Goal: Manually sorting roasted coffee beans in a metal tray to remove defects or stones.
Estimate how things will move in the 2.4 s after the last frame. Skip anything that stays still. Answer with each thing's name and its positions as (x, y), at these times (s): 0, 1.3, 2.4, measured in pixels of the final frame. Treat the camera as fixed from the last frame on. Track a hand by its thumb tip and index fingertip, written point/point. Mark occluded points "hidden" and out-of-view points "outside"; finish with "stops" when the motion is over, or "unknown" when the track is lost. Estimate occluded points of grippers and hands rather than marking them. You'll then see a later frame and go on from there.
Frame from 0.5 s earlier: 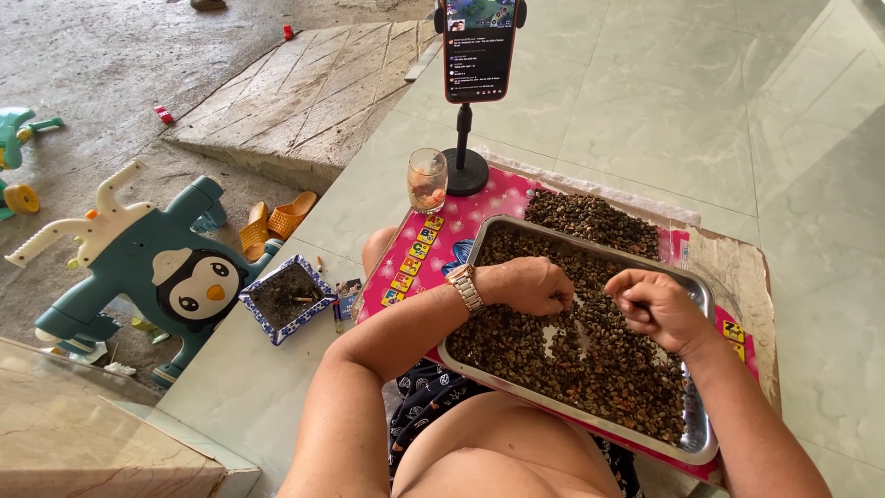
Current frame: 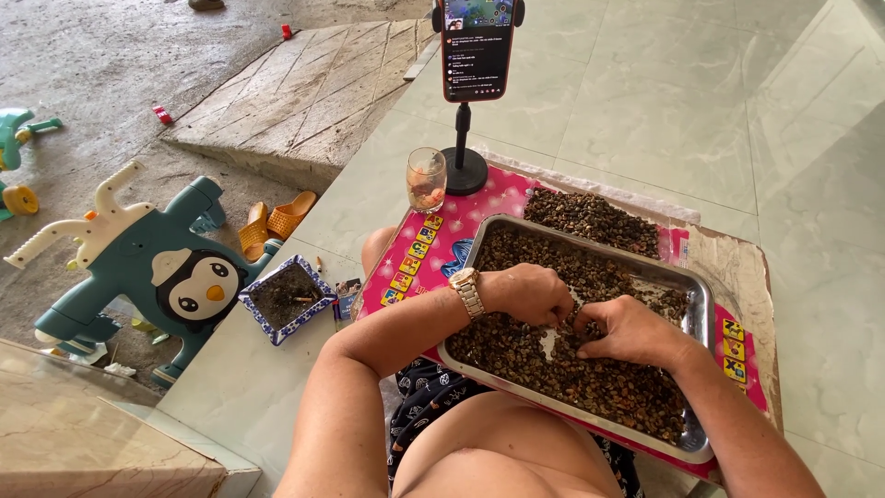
left hand: (555, 329)/(552, 322) (558, 293)/(556, 284) (557, 301)/(546, 295)
right hand: (578, 354)/(578, 340) (603, 304)/(600, 308) (593, 305)/(594, 300)

